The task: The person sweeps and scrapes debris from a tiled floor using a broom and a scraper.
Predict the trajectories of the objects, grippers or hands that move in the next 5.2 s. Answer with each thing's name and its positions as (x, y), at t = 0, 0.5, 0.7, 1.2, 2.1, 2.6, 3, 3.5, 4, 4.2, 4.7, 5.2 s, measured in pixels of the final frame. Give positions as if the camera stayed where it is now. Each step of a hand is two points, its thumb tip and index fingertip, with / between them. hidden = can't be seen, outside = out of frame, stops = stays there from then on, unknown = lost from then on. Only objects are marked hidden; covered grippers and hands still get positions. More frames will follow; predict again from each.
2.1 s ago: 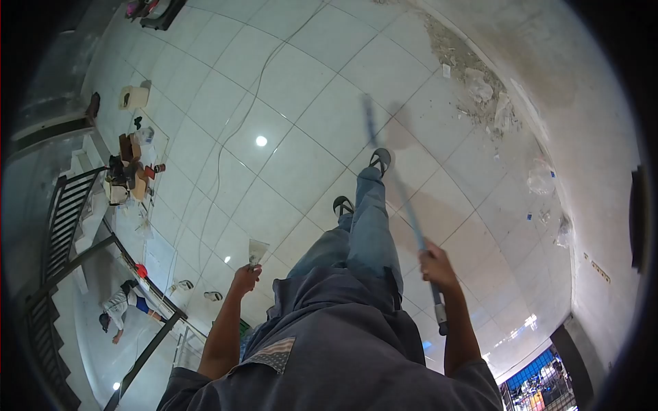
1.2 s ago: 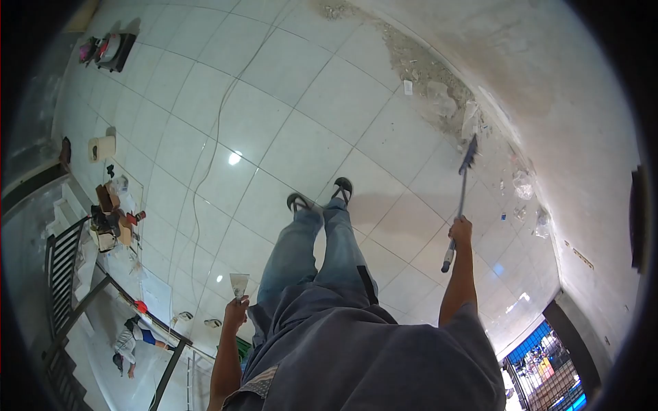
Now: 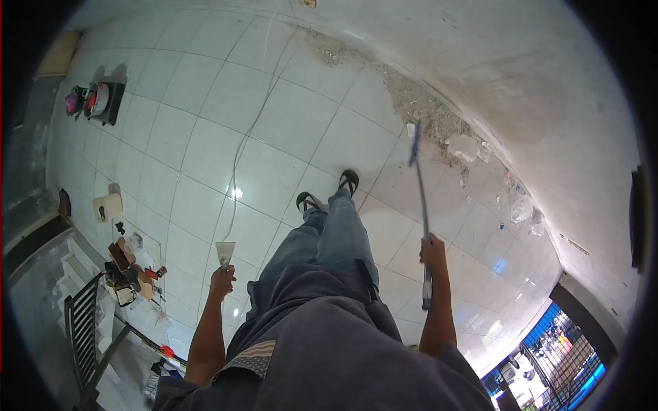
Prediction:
blue broom with black bristles and gray handle: (424, 200) (309, 75) (328, 43) (444, 101) (282, 9) (333, 29) (444, 83) (296, 19) (306, 9) (360, 34) (365, 36) (405, 68)
metal scraper: (225, 255) (223, 185) (245, 170) (247, 115) (205, 54) (190, 74) (207, 61) (197, 71) (189, 99) (195, 88) (205, 84) (200, 92)
pile of dust and plaster rubble: (427, 115) (427, 115) (427, 115) (457, 89) (419, 24) (419, 24) (429, 42) (452, 145) stops
left hand: (233, 269)/(234, 269) (234, 204)/(233, 202) (252, 188)/(250, 188) (250, 131)/(249, 132) (204, 61)/(205, 67) (188, 82)/(189, 89) (205, 69)/(205, 76) (197, 78)/(197, 86) (189, 105)/(190, 113) (197, 95)/(198, 102) (204, 91)/(203, 100) (202, 105)/(202, 111)
right hand: (421, 239)/(421, 242) (317, 97)/(317, 99) (339, 61)/(338, 66) (452, 122)/(453, 127) (292, 25)/(293, 29) (351, 49)/(346, 48) (435, 108)/(431, 110) (320, 50)/(321, 43) (333, 29)/(334, 26) (391, 61)/(392, 58) (386, 72)/(388, 65) (424, 104)/(423, 98)

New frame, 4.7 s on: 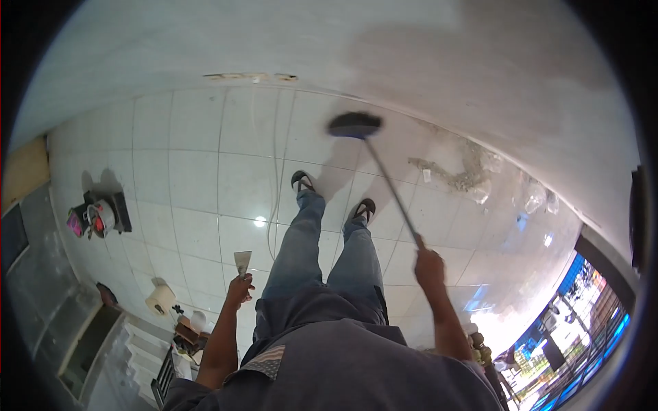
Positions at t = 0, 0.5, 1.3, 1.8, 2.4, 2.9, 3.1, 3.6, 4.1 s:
blue broom with black bristles and gray handle: (389, 183) (425, 173) (473, 271) (379, 291) (482, 246) (529, 245) (534, 255) (492, 294) (509, 278)
metal scraper: (243, 263) (250, 284) (300, 301) (305, 328) (359, 335) (388, 335) (382, 338) (413, 335) (430, 345)
pile of dust and plaster rubble: (466, 173) (466, 173) (466, 173) (466, 173) (466, 173) (479, 159) (482, 162) (470, 150) (470, 150)
crumpled clear plastic wrapper: (480, 191) (480, 191) (480, 191) (480, 191) (480, 191) (528, 207) (544, 225) (552, 251) (552, 251)
clear plastic bag: (533, 197) (533, 197) (533, 197) (533, 197) (533, 197) (533, 197) (556, 244) (540, 206) (540, 206)
left hand: (250, 277)/(250, 277) (262, 299)/(260, 296) (308, 314)/(304, 311) (314, 338)/(312, 336) (368, 345)/(361, 342) (396, 345)/(389, 342) (390, 346)/(384, 344) (416, 345)/(409, 341) (435, 352)/(429, 349)
right hand: (417, 252)/(418, 234) (447, 216)/(445, 205) (464, 304)/(467, 292) (387, 304)/(388, 305) (487, 265)/(486, 267) (523, 255)/(523, 257) (526, 262)/(525, 265) (491, 312)/(488, 308) (511, 291)/(510, 293)

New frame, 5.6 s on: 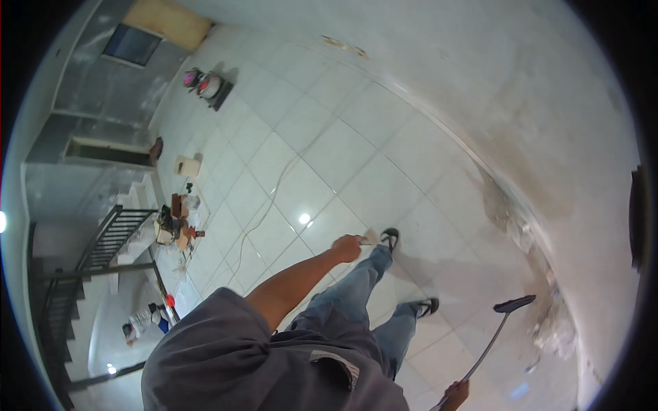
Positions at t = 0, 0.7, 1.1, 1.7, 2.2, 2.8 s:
blue broom with black bristles and gray handle: (490, 343) (477, 328) (492, 338) (467, 284) (469, 276) (470, 276)
metal scraper: (368, 238) (388, 229) (418, 217) (428, 182) (435, 171) (448, 158)
left hand: (358, 248)/(360, 241) (382, 243)/(381, 235) (411, 225)/(412, 217) (425, 188)/(424, 183) (431, 179)/(432, 171) (444, 164)/(445, 161)
right hand: (463, 380)/(461, 381) (469, 362)/(468, 365) (460, 371)/(462, 369) (410, 329)/(417, 334) (414, 315)/(418, 325) (418, 311)/(422, 318)

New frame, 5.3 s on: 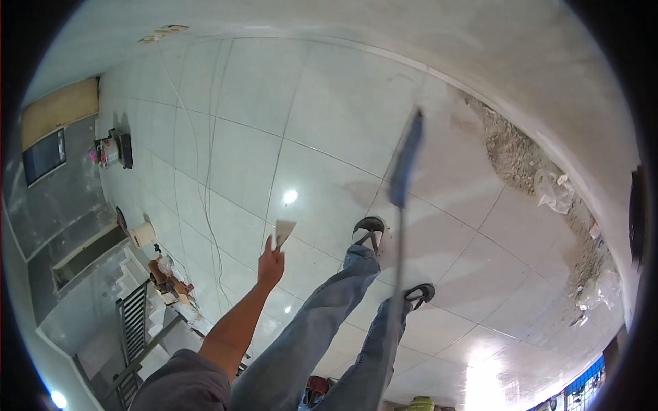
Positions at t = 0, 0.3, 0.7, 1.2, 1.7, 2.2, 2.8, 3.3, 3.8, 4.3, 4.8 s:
blue broom with black bristles and gray handle: hidden (305, 197) (476, 264) (563, 353) (499, 234) (477, 201) (477, 196) (478, 191) (487, 205) (488, 236) (500, 237)
metal scraper: hidden (264, 241) (258, 250) (254, 228) (305, 87) (330, 56) (306, 53) (300, 45) (321, 53) (452, 124) (492, 123)
pile of dust and plaster rubble: (512, 154) (512, 154) (514, 157) (541, 215) (550, 224) stops
crumpled whitish plastic scrap: (554, 191) (554, 191) (554, 191) (597, 292) hidden hidden hidden hidden hidden (583, 271) (583, 271)

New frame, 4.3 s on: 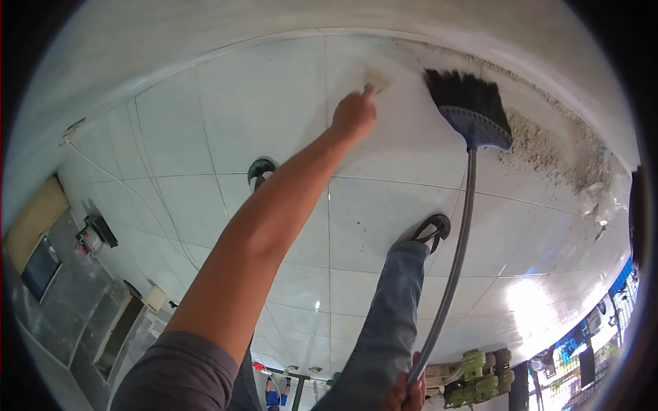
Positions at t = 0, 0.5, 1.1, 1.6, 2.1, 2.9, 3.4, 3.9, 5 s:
blue broom with black bristles and gray handle: (468, 211) (485, 204) (490, 199) (492, 196) (492, 191) (491, 189) (494, 188) (493, 186) (493, 200)
metal scraper: (375, 82) (426, 59) (426, 85) (387, 71) (388, 50) (370, 69) (353, 99) (337, 85) (420, 127)
left hand: (369, 103)/(368, 88) (425, 84)/(417, 82) (429, 103)/(423, 96) (391, 94)/(385, 84) (391, 77)/(385, 68) (371, 86)/(365, 77) (351, 118)/(349, 105) (339, 100)/(335, 90) (418, 150)/(415, 129)
right hand: (417, 381)/(414, 363) (456, 380)/(445, 357) (463, 379)/(455, 365) (467, 378)/(454, 366) (465, 377)/(452, 381) (459, 377)/(447, 384) (469, 376)/(461, 358) (466, 377)/(459, 367) (469, 373)/(457, 344)

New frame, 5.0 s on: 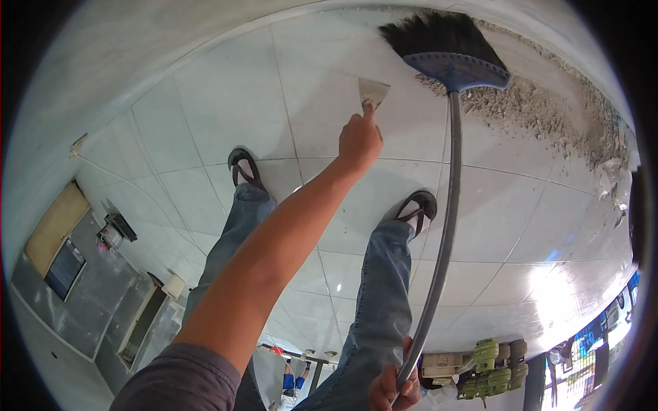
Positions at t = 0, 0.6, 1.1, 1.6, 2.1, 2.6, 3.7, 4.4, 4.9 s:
blue broom with black bristles and gray handle: (455, 170) (461, 176) (507, 248) (337, 323) (617, 310) (541, 399) (585, 357) (502, 372) (581, 367)
metal scraper: (371, 96) (345, 131) (189, 240) (241, 299) (218, 302) (222, 315) (364, 378) (351, 383) (434, 380)
pile of dust and plaster rubble: (545, 108) (545, 108) (545, 108) (545, 108) hidden hidden hidden (615, 160) (615, 160)
left hand: (372, 121)/(367, 99) (349, 156)/(345, 135) (196, 263)/(186, 241) (240, 315)/(229, 295) (220, 319)/(208, 301) (225, 335)/(207, 313) (363, 392)/(346, 381) (356, 393)/(337, 384) (432, 394)/(417, 385)
right hand: (408, 384)/(402, 344) (422, 382)/(416, 339) outside (376, 400)/(378, 359) (604, 336)/(605, 326) outside (549, 408)/(557, 393) (504, 393)/(502, 382) (560, 394)/(566, 384)

